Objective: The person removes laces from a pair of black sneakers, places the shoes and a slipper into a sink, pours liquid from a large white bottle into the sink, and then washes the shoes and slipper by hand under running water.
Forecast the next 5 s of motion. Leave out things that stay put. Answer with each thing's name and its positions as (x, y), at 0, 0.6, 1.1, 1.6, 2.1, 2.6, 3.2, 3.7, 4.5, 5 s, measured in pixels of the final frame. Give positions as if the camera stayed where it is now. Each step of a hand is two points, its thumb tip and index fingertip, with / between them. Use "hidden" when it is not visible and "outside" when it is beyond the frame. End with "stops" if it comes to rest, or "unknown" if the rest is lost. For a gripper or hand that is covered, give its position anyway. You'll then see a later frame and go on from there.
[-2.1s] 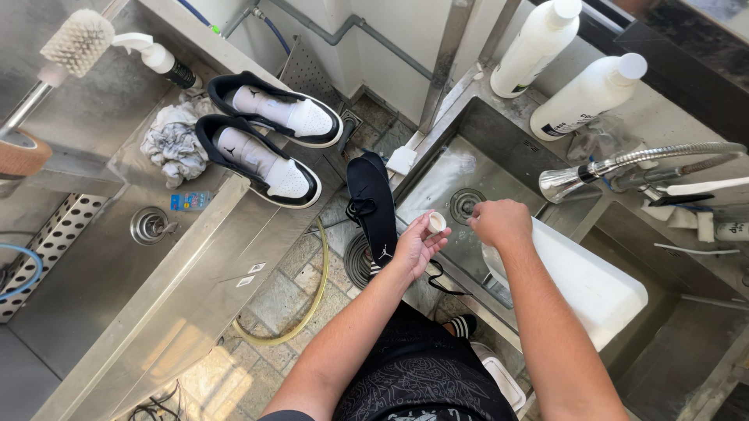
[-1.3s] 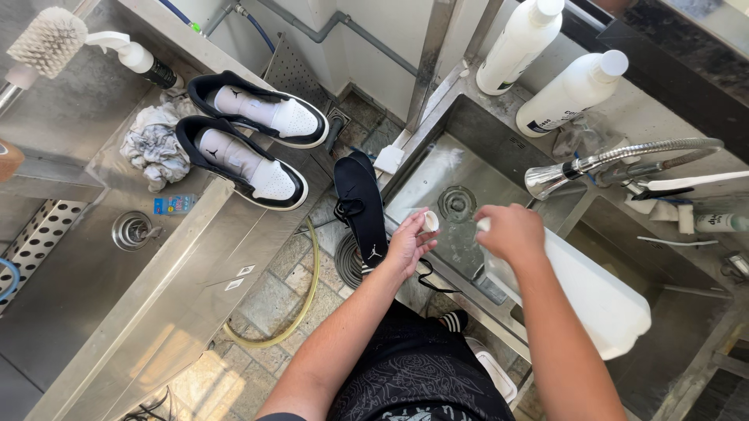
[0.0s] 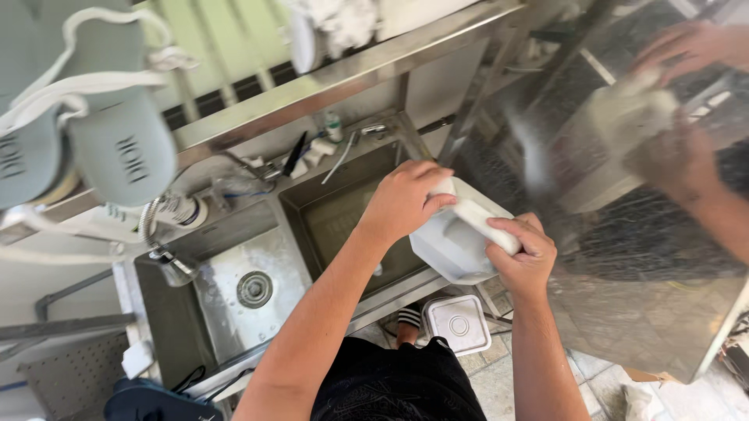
large white plastic jug: (459, 234) (490, 230) (489, 228) (500, 227) stops
small white jug cap: (442, 185) (500, 179) (507, 174) (509, 179) (501, 170) (502, 171) (502, 171) hidden hidden hidden
left hand: (450, 198)/(443, 176) (497, 198)/(510, 166) (505, 184)/(527, 158) (503, 190)/(525, 164) (503, 181)/(511, 152) (507, 184)/(508, 147) (474, 220)/(483, 197) (228, 409)/(223, 401) outside/(181, 405) (202, 420)/(186, 406)
right hand: (491, 244)/(490, 221) (520, 247)/(532, 230) (520, 242)/(536, 224) (477, 276)/(486, 272) (436, 280)/(437, 271) (448, 276)/(448, 271) (450, 272)/(451, 267) (321, 296)/(316, 287) (250, 292)/(248, 269) (258, 260)/(260, 241)

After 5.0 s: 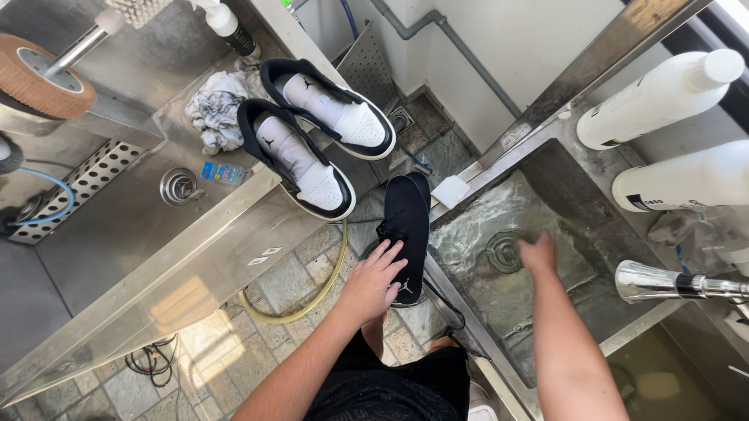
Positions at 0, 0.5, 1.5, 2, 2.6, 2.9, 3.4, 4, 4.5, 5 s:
black and white sneaker: (297, 160) (297, 160) (391, 240) (493, 262) (517, 250) (518, 255) (522, 255) (514, 257) (517, 248) (512, 252)
black and white sneaker: (329, 109) (329, 109) (329, 109) (329, 109) (329, 109) (329, 109) (329, 109) (329, 109) (301, 108) (428, 222)
left hand: (396, 287)/(403, 264) (342, 222)/(326, 223) (375, 280)/(376, 261) (468, 249)/(479, 217) (447, 272)/(458, 259) (419, 259)/(436, 250) (390, 261)/(391, 236) (377, 212)/(361, 200) (326, 130)/(326, 134) (430, 269)/(413, 253)
right hand: (515, 240)/(533, 234) (461, 250)/(465, 240) (421, 261)/(377, 247) (499, 290)/(494, 259) (509, 262)/(537, 249) (492, 272)/(531, 253) (494, 271)/(535, 251) (500, 274)/(533, 266) (488, 284)/(521, 259) (460, 255)/(457, 237)

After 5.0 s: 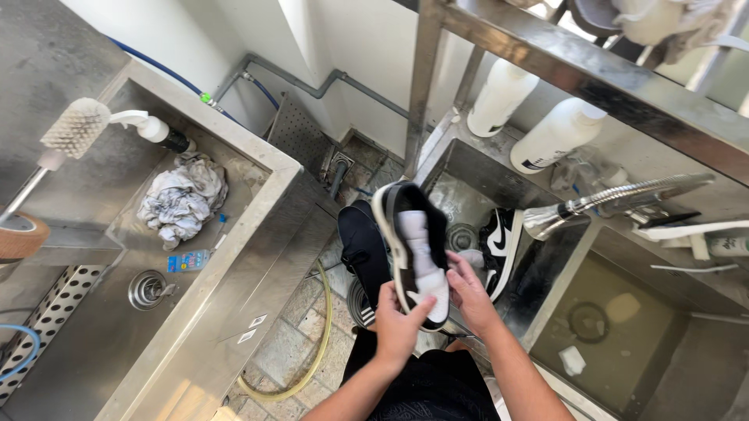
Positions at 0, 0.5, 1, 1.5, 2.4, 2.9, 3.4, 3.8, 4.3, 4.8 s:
black and white sneaker: (500, 248) (500, 248) (502, 254) (487, 242) (492, 226) (497, 225) (495, 226) (494, 227) (488, 239) (488, 239)
black and white sneaker: (413, 253) (453, 218) (463, 208) (452, 205) (444, 208) (441, 208) (439, 209) (445, 203) stops
pair of black and blue insoles: (363, 249) (363, 249) (363, 249) (363, 249) (363, 249) (363, 249) (363, 249) (363, 249) (363, 249) (372, 234)
black shoelaces: (351, 256) (351, 256) (351, 256) (351, 256) (351, 256) (351, 256) (351, 256) (351, 256) (351, 256) (378, 252)
left hand: (429, 294)/(410, 283) (444, 254)/(422, 242) (437, 230)/(440, 220) (432, 232)/(445, 214) (431, 245)/(442, 221) (426, 244)/(444, 219) (427, 246)/(443, 219) (438, 227)/(447, 207) (443, 229)/(452, 197) (383, 229)/(352, 216)
right hand: (453, 269)/(446, 252) (456, 268)/(457, 258) (484, 301)/(493, 288) (472, 292)/(480, 272) (461, 277)/(468, 250) (470, 274)/(476, 246) (467, 274)/(472, 246) (465, 266)/(469, 251) (459, 243)/(460, 234) (442, 253)/(446, 250)

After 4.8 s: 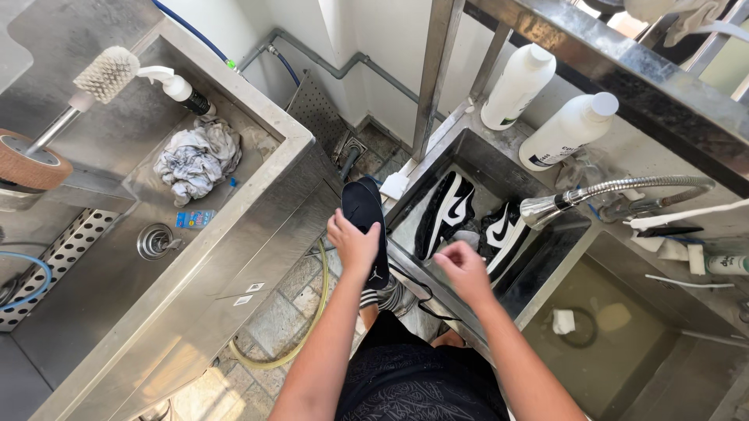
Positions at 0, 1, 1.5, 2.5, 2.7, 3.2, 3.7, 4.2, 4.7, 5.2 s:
black and white sneaker: (503, 237) (503, 237) (503, 237) (503, 237) (503, 237) (503, 237) (503, 237) (520, 206) (509, 206) (501, 202)
black and white sneaker: (445, 214) (445, 214) (445, 214) (445, 214) (445, 214) (448, 194) stops
pair of black and blue insoles: (365, 229) (479, 217) (480, 235) (432, 288) (440, 294) (444, 286) (447, 277) (458, 273) stops
black shoelaces: (374, 238) (443, 248) (449, 259) (458, 250) stops
left hand: (377, 225)/(345, 208) (462, 230)/(462, 213) (433, 276)/(431, 275) (419, 263)/(426, 246) (415, 260)/(425, 235) (415, 228)/(429, 205) (420, 246)/(435, 213) (423, 246)/(429, 230) (418, 249)/(434, 222) (420, 249)/(436, 221)
right hand: (437, 257)/(441, 255) (493, 239)/(506, 223) (500, 254)/(511, 240) (440, 288)/(443, 276) (452, 292)/(457, 280) (459, 303)/(460, 288) (463, 297)/(464, 286) (466, 288)/(484, 271) (468, 256)/(484, 253) (470, 245)/(490, 249)

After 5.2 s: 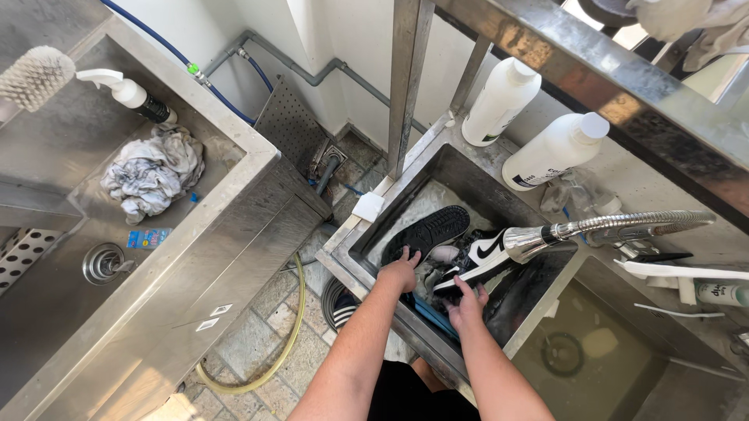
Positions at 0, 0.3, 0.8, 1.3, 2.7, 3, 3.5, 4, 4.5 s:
black and white sneaker: (477, 260) (479, 263) (477, 283) (484, 281) (484, 275) (480, 284) (482, 277) (483, 271) (483, 267)
left hand: (401, 284)/(419, 252) (411, 275)/(421, 249) (425, 284)/(413, 248) (425, 282)/(424, 235) (426, 284)/(422, 233) (426, 286)/(428, 231) (416, 271)/(435, 247) stops
right hand: (455, 279)/(477, 280) (457, 276)/(493, 281) (450, 319)/(491, 288) (445, 311)/(490, 287) (452, 312)/(492, 288) (449, 307)/(491, 293) (447, 305)/(470, 284) (443, 302)/(465, 280) (442, 304)/(451, 285)

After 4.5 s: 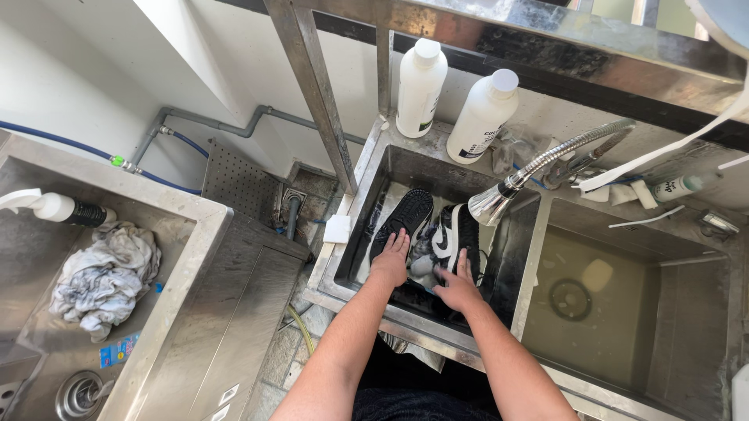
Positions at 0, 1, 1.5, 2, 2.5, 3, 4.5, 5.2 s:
black and white sneaker: (458, 240) (456, 239) (456, 241) (457, 239) (462, 234) (455, 237) (465, 220) (465, 220)
black and white sneaker: (401, 225) (398, 224) (389, 224) (386, 221) (386, 221) (386, 221) (393, 219) (389, 224)
left hand: (397, 270)/(407, 237) (404, 265)/(409, 242) (396, 278)/(403, 264) (445, 257)/(430, 251) (443, 270)/(435, 253) (429, 267)/(427, 244) (385, 245)/(381, 231) (391, 257)/(382, 228)
right hand: (434, 291)/(437, 269) (436, 285)/(443, 270) (444, 288)/(445, 265) (449, 291)/(454, 265) (454, 288)/(453, 261) (458, 287)/(452, 262) (423, 242)/(426, 220) (417, 224)/(423, 213)

